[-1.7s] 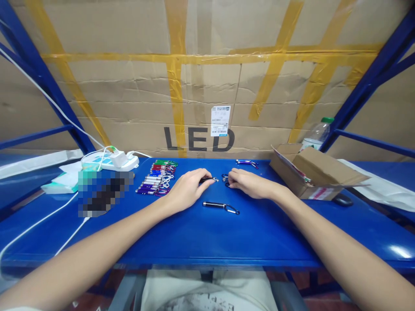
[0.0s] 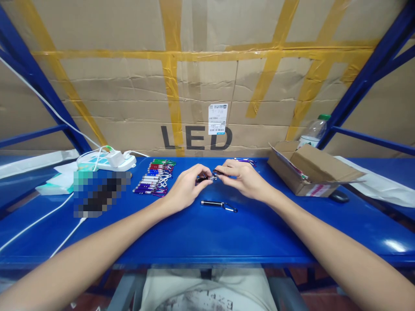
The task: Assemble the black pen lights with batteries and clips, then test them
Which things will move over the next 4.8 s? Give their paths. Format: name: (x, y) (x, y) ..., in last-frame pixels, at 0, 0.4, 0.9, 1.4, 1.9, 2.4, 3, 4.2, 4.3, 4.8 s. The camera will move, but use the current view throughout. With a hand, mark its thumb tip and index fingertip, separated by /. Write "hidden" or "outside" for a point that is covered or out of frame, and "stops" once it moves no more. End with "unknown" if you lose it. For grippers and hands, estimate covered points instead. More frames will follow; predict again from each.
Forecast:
black pen light: (204, 178) (204, 177) (202, 179) (206, 194) (210, 195) stops
black pen light: hidden hidden hidden hidden (199, 179) (198, 175) (203, 179) (204, 185) (204, 184) (207, 183)
black carabiner clip: (217, 173) (217, 173) (217, 176) (223, 196) (225, 199) stops
left hand: (212, 180)/(211, 178) (211, 178)/(209, 175) (210, 181)/(208, 178) (209, 195)/(211, 193) (198, 179)/(201, 175) (202, 179)/(203, 176) (208, 184)/(208, 181) (213, 188)/(211, 186) stops
right hand: (218, 177)/(211, 175) (217, 175)/(210, 175) (219, 178)/(212, 176) (224, 198)/(228, 197) (219, 181)/(209, 177) (217, 186)/(216, 187) (217, 180)/(218, 181) (209, 183)/(217, 182) (209, 183)/(217, 182) (213, 174)/(216, 175)

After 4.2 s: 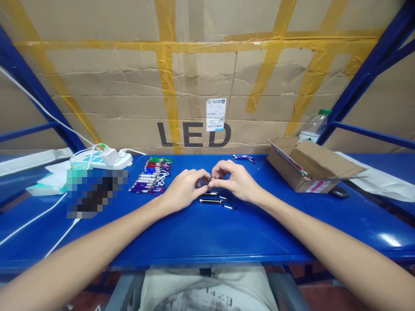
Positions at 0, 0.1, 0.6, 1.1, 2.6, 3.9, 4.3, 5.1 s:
right hand: (207, 181)/(215, 179) (207, 181)/(215, 179) (211, 172)/(214, 173) (217, 180)/(212, 181) (207, 182)/(218, 182) (216, 179)/(217, 180) (212, 176)/(213, 177) (211, 176)/(220, 180)

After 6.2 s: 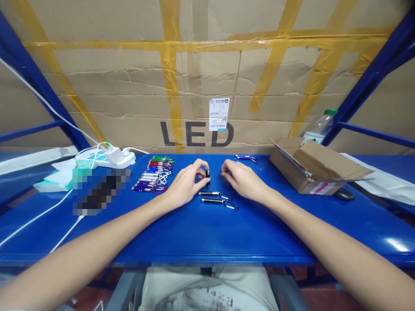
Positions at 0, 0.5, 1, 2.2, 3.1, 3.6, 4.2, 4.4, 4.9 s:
pen light end cap: (222, 174) (215, 173) (214, 172) (215, 173) stops
left hand: (210, 180)/(209, 172) (210, 184)/(212, 172) (211, 181)/(213, 180) (209, 176)/(214, 173) (211, 178)/(213, 177) (209, 181)/(212, 175) (212, 178)/(210, 185) (212, 180)/(212, 183) (212, 179)/(213, 177)
right hand: (225, 173)/(225, 175) (218, 172)/(218, 173) (218, 171)/(218, 173) (218, 172)/(217, 175) (218, 174)/(217, 177) (212, 178)/(217, 180) (218, 176)/(218, 180) (217, 176)/(219, 182) (215, 173)/(222, 184)

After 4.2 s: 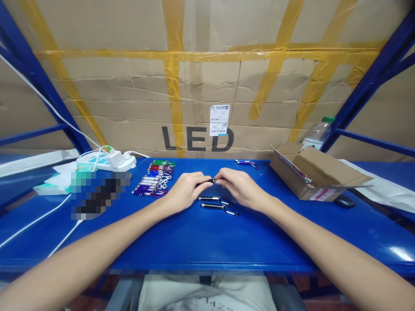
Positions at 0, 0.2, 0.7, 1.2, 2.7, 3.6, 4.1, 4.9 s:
black carabiner clip: hidden hidden hidden (224, 178) (216, 177) stops
left hand: (212, 182)/(211, 190) (213, 185)/(212, 188) (212, 184)/(213, 181) (211, 183)/(214, 180) (214, 184)/(216, 186) (214, 182)/(216, 183) (213, 179)/(216, 180) (209, 175)/(209, 177)
right hand: (218, 180)/(218, 184) (217, 180)/(219, 187) (216, 177)/(222, 188) (228, 178)/(229, 181) (217, 180)/(210, 182) (219, 179)/(210, 177) (219, 177)/(209, 171) (219, 173)/(214, 177)

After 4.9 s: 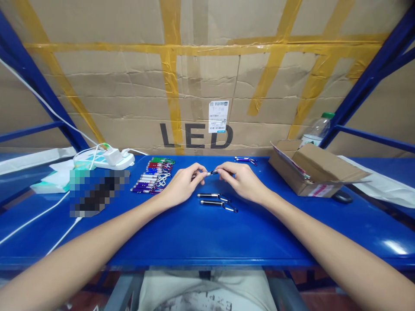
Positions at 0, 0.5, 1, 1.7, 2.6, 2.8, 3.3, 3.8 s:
black pen light with clip: (211, 203) (211, 203) (211, 203) (211, 203) (211, 203) (211, 203) (206, 193) (206, 190)
black pen light: (208, 195) (208, 195) (208, 195) (208, 195) (204, 192) (204, 192) (205, 190) (205, 187)
black pen light: (202, 175) (204, 180) (203, 185) (204, 188) (204, 188) (204, 189) (205, 189) (205, 186)
black carabiner clip: (215, 172) (217, 178) (220, 186) hidden hidden hidden hidden hidden
left hand: (209, 173)/(208, 174) (207, 179)/(208, 181) (206, 186)/(207, 185) (203, 178)/(202, 181) (207, 193)/(207, 187) (208, 194)/(206, 189) (212, 200)/(209, 187) (207, 194)/(208, 184)
right hand: (218, 170)/(214, 175) (219, 174)/(219, 180) (222, 185)/(223, 185) (213, 196)/(215, 196) (215, 194)/(221, 193) (217, 209)/(222, 198) (216, 199)/(222, 194) (218, 193)/(222, 187)

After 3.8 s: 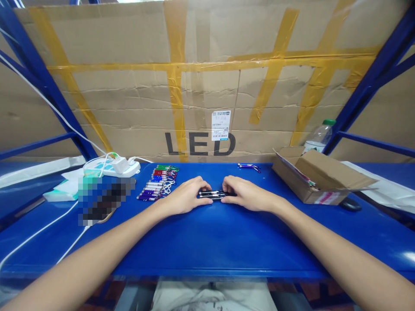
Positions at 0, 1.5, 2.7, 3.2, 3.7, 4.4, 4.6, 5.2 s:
black pen light with clip: (211, 197) (218, 201) (220, 206) stops
black pen light: (210, 194) (216, 198) (217, 202) stops
black pen light: (209, 193) (216, 195) (229, 174) (223, 183) (225, 186) (221, 187) (218, 191) (215, 192)
left hand: (212, 201)/(212, 191) (214, 205)/(215, 194) (204, 162)/(211, 169) (180, 150)/(205, 158) (181, 151)/(205, 157) (185, 153)/(209, 160) stops
right hand: (222, 200)/(227, 194) (220, 204)/(223, 200) (221, 176)/(220, 180) (221, 184)/(222, 192) (221, 190)/(225, 197) (219, 192)/(221, 199) (216, 195)/(218, 201) (214, 197)/(211, 199)

